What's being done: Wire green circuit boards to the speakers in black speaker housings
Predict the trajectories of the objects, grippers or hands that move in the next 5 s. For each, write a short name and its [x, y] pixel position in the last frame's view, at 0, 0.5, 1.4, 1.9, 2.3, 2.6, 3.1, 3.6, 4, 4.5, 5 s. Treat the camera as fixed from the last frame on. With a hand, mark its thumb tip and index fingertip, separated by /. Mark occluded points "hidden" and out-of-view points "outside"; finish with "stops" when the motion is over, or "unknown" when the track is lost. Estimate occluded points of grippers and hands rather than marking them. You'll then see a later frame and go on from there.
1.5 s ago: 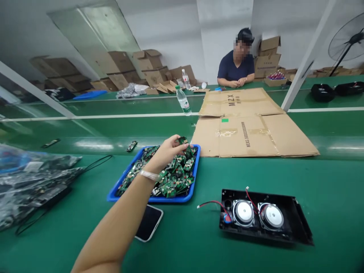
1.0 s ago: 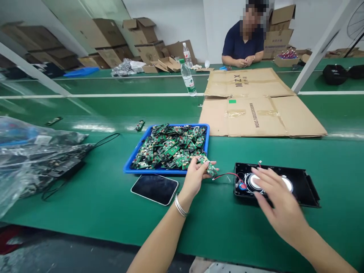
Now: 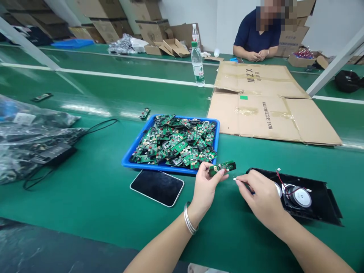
green circuit board: [223, 168] [232, 175] [230, 176] [233, 178] [241, 196] [270, 225] [295, 184] [292, 185] [288, 182] [291, 186] [296, 187]
black speaker housing: [292, 196] [292, 196] [292, 196] [292, 196] [292, 196] [290, 194] [302, 194] stops
left hand: [225, 170]/[215, 169] [229, 177]/[230, 173] [228, 177]/[226, 164] [232, 185]/[227, 164] [246, 202]/[245, 181] [274, 224]/[264, 210] [305, 187]/[300, 175] [297, 186]/[299, 177] [295, 184]/[295, 174] [293, 187]/[300, 176] [295, 189]/[304, 181]
right hand: [239, 180]/[237, 186] [238, 179]/[234, 180] [237, 181]/[232, 183] [240, 182]/[236, 184] [275, 198]/[270, 190] [307, 190]/[301, 181] [304, 189]/[297, 191] [302, 189]/[296, 192] [304, 194]/[298, 197] [299, 195]/[294, 198] [296, 194]/[292, 197]

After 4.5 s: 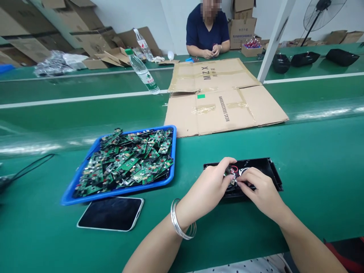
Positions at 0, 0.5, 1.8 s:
green circuit board: [230, 174] [235, 174] [223, 176]
left hand: [231, 175]/[239, 163] [234, 177]/[242, 166] [228, 178]/[229, 175]
right hand: [241, 180]/[237, 184] [239, 180]/[237, 184] [232, 186]/[231, 178]

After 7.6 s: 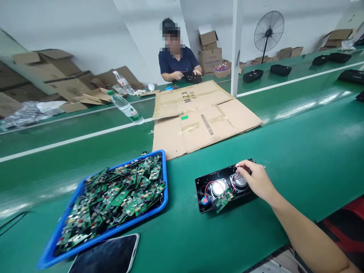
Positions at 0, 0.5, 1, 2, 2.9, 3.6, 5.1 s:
right hand: [238, 168]/[235, 170] [235, 170]/[232, 174] [230, 177]/[228, 177] [231, 176]/[227, 178] [232, 175]/[229, 180] [230, 178]/[229, 182] [233, 171]/[232, 175]

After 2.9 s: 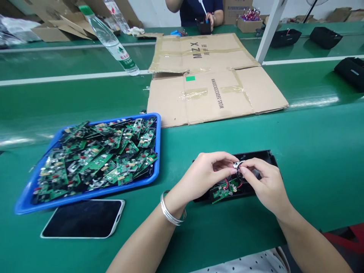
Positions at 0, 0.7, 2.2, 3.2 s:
left hand: [237, 169]/[240, 166] [239, 167]/[237, 166] [236, 164]/[231, 168] [219, 153]/[218, 161]
right hand: [243, 168]/[238, 172] [241, 170]/[237, 174] [246, 163]/[243, 166] [253, 160]/[253, 159]

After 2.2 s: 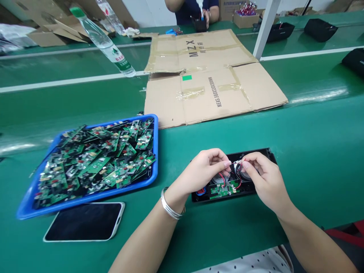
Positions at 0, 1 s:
left hand: [233, 163]/[229, 168] [216, 154]/[214, 162]
right hand: [244, 163]/[241, 166] [251, 160]/[252, 158]

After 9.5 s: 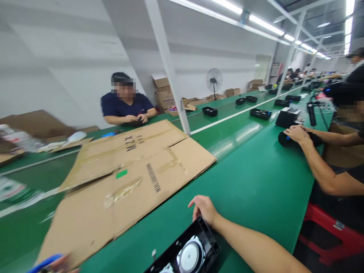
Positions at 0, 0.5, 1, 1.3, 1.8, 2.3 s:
right hand: [194, 193]/[190, 206] [203, 191]/[206, 189] unknown

